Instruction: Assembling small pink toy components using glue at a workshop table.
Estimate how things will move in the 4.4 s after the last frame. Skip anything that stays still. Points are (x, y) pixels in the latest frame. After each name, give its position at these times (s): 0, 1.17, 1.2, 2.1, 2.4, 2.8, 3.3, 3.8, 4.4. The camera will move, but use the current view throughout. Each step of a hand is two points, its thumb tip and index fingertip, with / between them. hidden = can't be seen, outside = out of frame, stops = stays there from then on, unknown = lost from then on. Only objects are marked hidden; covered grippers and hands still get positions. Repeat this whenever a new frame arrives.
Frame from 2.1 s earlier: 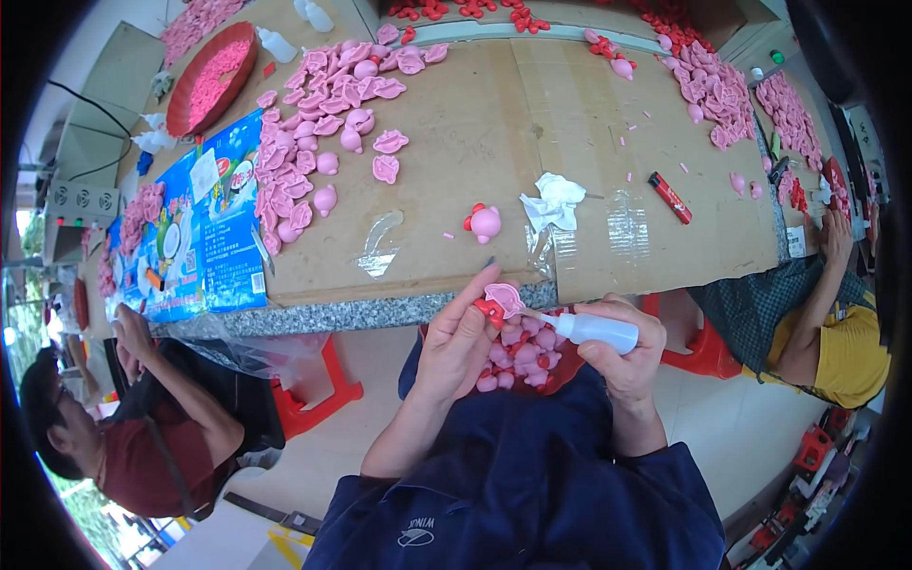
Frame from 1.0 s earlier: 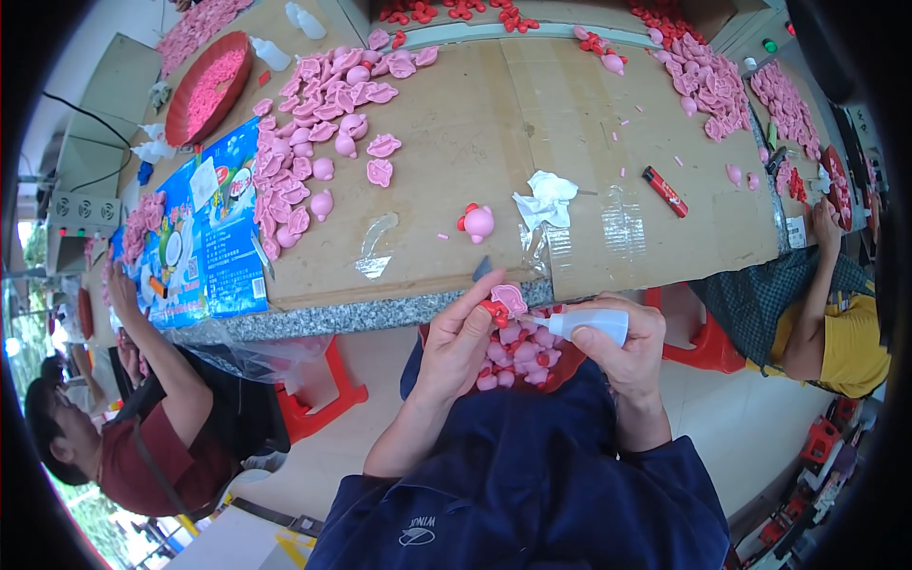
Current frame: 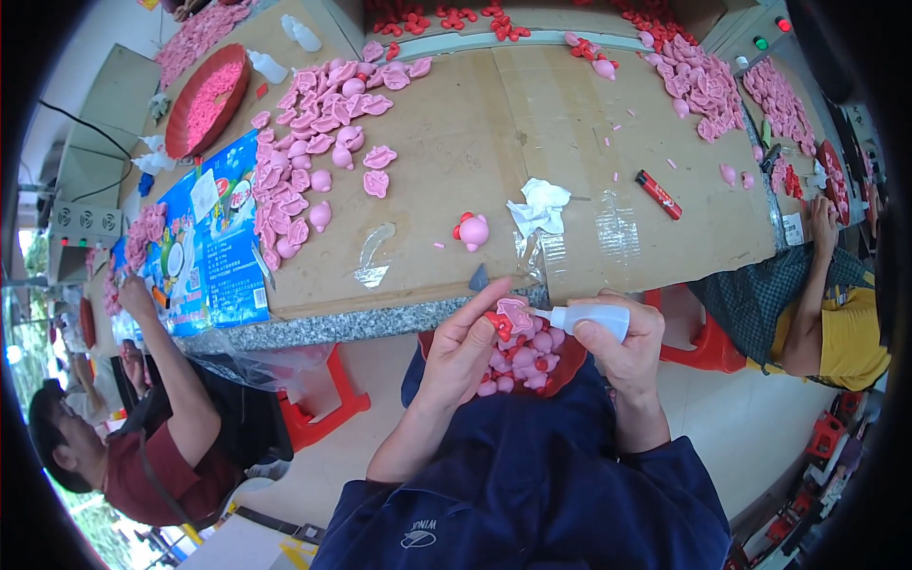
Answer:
small translucent glue bottle: (591, 321) (597, 323) (599, 323) (586, 333) (592, 332) (590, 333) (579, 337) (590, 330) (608, 230)
right hand: (575, 327)/(575, 308) (577, 330)/(586, 305) (578, 331)/(587, 305) (565, 340)/(573, 315) (572, 343)/(578, 315) (569, 343)/(576, 315) (559, 345)/(565, 318) (566, 339)/(576, 310) (592, 237)/(605, 213)

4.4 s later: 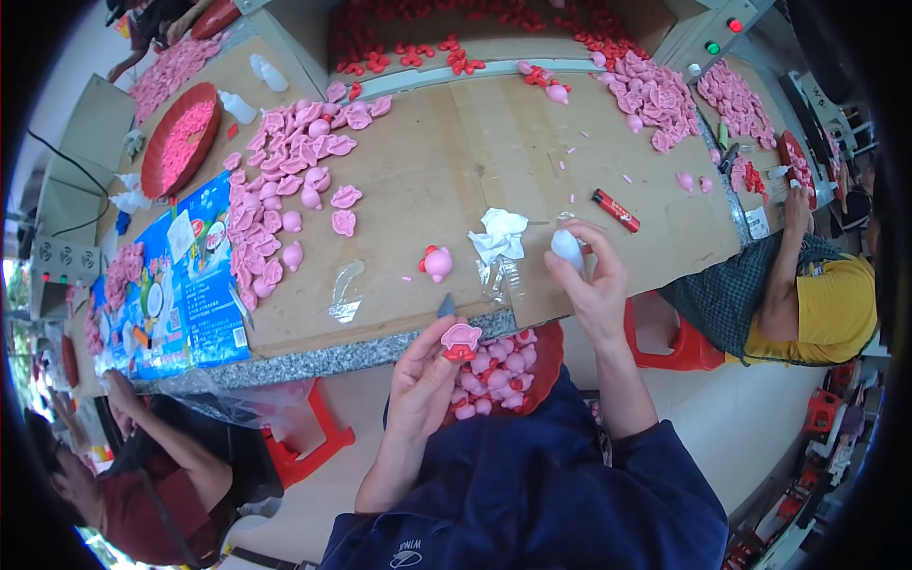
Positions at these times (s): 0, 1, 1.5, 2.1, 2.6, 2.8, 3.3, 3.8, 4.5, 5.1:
small translucent glue bottle: (567, 249) (557, 233) stops
pink toy half with red feet: (460, 341) (402, 341) (425, 345) (479, 359) (471, 369) (478, 370) (460, 379) (469, 375) (481, 369) (497, 358)
pink toy half shell: (343, 222) (388, 206) (403, 338) (474, 348) (475, 358) (481, 357) (473, 377) (482, 372) (485, 360) (489, 365)
left hand: (445, 361)/(446, 315) (382, 364)/(386, 321) (405, 354)/(415, 317) (466, 363)/(464, 348) (460, 363)/(455, 360) (466, 362)/(461, 361) (450, 382)/(457, 364) (454, 384)/(460, 370) (474, 377)/(465, 362) (493, 371)/(476, 354)
right hand: (553, 258)/(564, 233) (394, 205)/(397, 189) (435, 345)/(411, 323) (491, 353)/(464, 325) (481, 388)/(475, 341) (486, 387)/(481, 342) (467, 399)/(478, 363) (476, 393)/(485, 357) (481, 388)/(491, 349) (518, 367)/(484, 348)

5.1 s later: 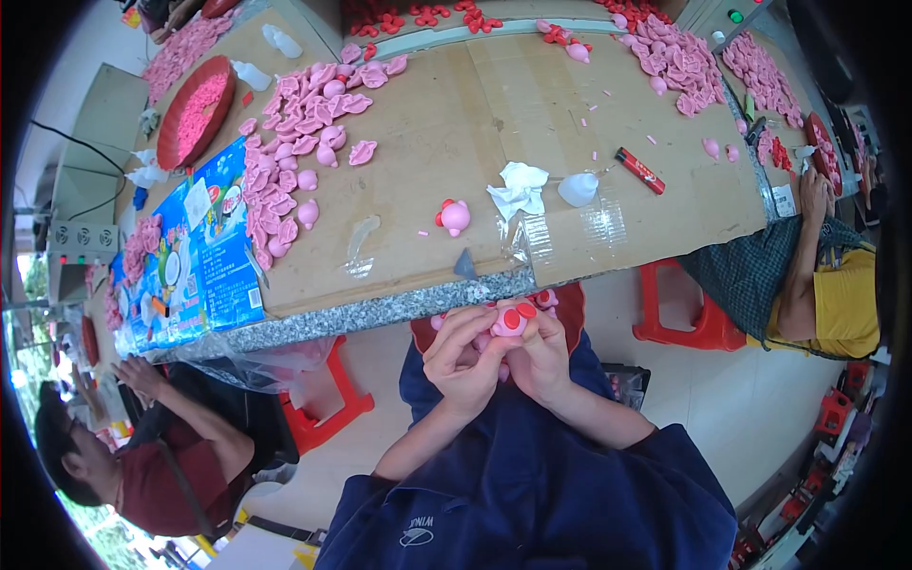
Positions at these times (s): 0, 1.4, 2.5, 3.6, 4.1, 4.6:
pink toy half with red feet: (513, 319) (484, 309) (470, 307) (490, 311) (501, 322) hidden
pink toy half shell: (504, 325) (477, 316) (464, 312) (483, 316) (500, 327) hidden
crumpled white tissue: (519, 190) (519, 190) (488, 280) (511, 208) stops
left hand: (509, 333)/(491, 314) (494, 325)/(468, 304) (485, 318)/(455, 299) (494, 329)/(473, 300) (510, 338)/(493, 309) (526, 331)/(522, 302)
right hand: (535, 328)/(500, 308) (520, 295)/(511, 271) (497, 287)/(499, 254) (517, 321)/(506, 293) (524, 314)/(512, 298) (569, 218)/(600, 180)

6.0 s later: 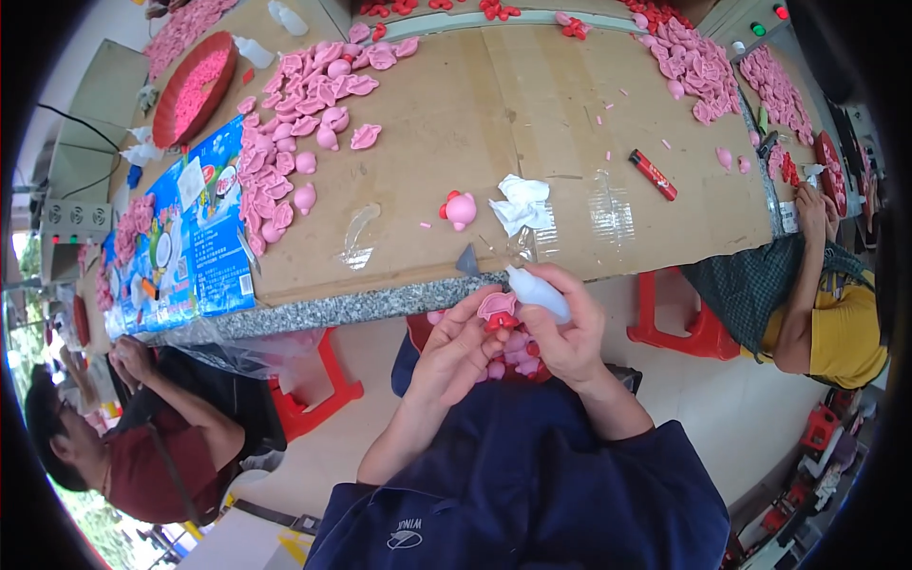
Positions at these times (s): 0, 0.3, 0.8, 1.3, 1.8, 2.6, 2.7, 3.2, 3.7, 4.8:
small translucent glue bottle: (539, 294) (586, 327) (572, 329) (573, 328) (576, 326) (574, 329) (577, 328) (576, 330) (568, 337) (562, 342)
pink toy half with red feet: (497, 309) (481, 305) (485, 313) (488, 316) (492, 318) (472, 309) (469, 308) (467, 306) (469, 305) (479, 310)
left hand: (462, 313)/(490, 292) (459, 314)/(477, 276) (457, 317)/(479, 292) (456, 316)/(483, 295) (463, 319)/(488, 297) (450, 323)/(464, 291) (447, 321)/(462, 289) (445, 324)/(458, 287) (451, 324)/(456, 286) (460, 326)/(469, 287)
right hand: (526, 310)/(536, 270) (561, 341)/(570, 302) (552, 341)/(553, 306) (553, 339)/(553, 308) (558, 335)/(555, 303) (554, 337)/(558, 301) (556, 337)/(561, 302) (556, 339)/(561, 303) (544, 346)/(554, 313) (534, 354)/(545, 315)

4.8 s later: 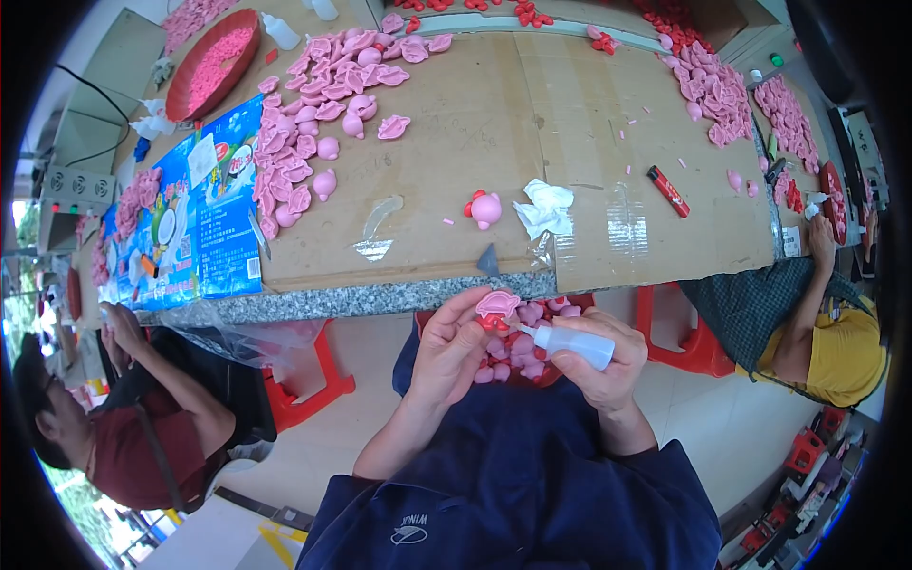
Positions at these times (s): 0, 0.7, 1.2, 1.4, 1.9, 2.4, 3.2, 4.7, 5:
small translucent glue bottle: (577, 345) (581, 350) (612, 326) (627, 252) (614, 204) stops
pink toy half with red feet: (496, 309) (491, 306) (489, 305) (486, 310) (459, 302) (432, 300) (435, 292) (510, 330) (523, 337)
pink toy half shell: (392, 127) (392, 127) (392, 127) (392, 127) (392, 127) (402, 168) (422, 166) (521, 321) (529, 326)
left hand: (475, 324)/(486, 286) (472, 326)/(482, 284) (463, 319)/(479, 284) (456, 322)/(475, 284) (430, 313)/(452, 279) (403, 311)/(422, 279) (409, 304)/(429, 271) (507, 332)/(501, 316) (514, 331)/(513, 321)
right hand: (548, 356)/(562, 318) (554, 359)/(565, 323) (586, 338)/(599, 298) (608, 259)/(629, 232) (571, 224)/(578, 208) (415, 172)/(414, 165) (432, 167)/(428, 152) (506, 350)/(516, 303) (522, 354)/(522, 306)

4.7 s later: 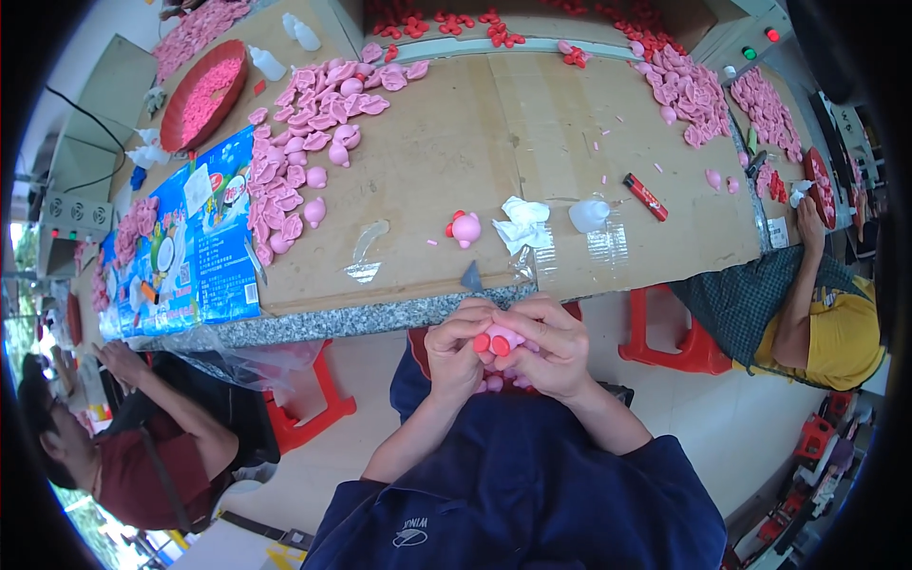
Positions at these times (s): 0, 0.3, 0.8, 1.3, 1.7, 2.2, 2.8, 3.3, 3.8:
pink toy half with red feet: (496, 342) (509, 349) (509, 325) (506, 328) (502, 335) (507, 357) stops
pink toy half shell: (506, 333) (514, 337) (513, 314) (512, 320) (509, 327) (512, 346) (511, 352) (509, 342) (509, 343)
left hand: (494, 345)/(487, 330) (501, 344)/(499, 334) (497, 323)/(488, 300) (494, 339)/(494, 309) (492, 342)/(493, 317) (494, 367)/(498, 337) (495, 368)/(501, 347) (494, 360)/(499, 334) (494, 361)/(500, 336)
right hand: (492, 362)/(499, 316) (508, 365)/(506, 319) (505, 338)/(516, 299) (525, 333)/(517, 311) (521, 340)/(511, 318) (525, 358)/(517, 337) unknown

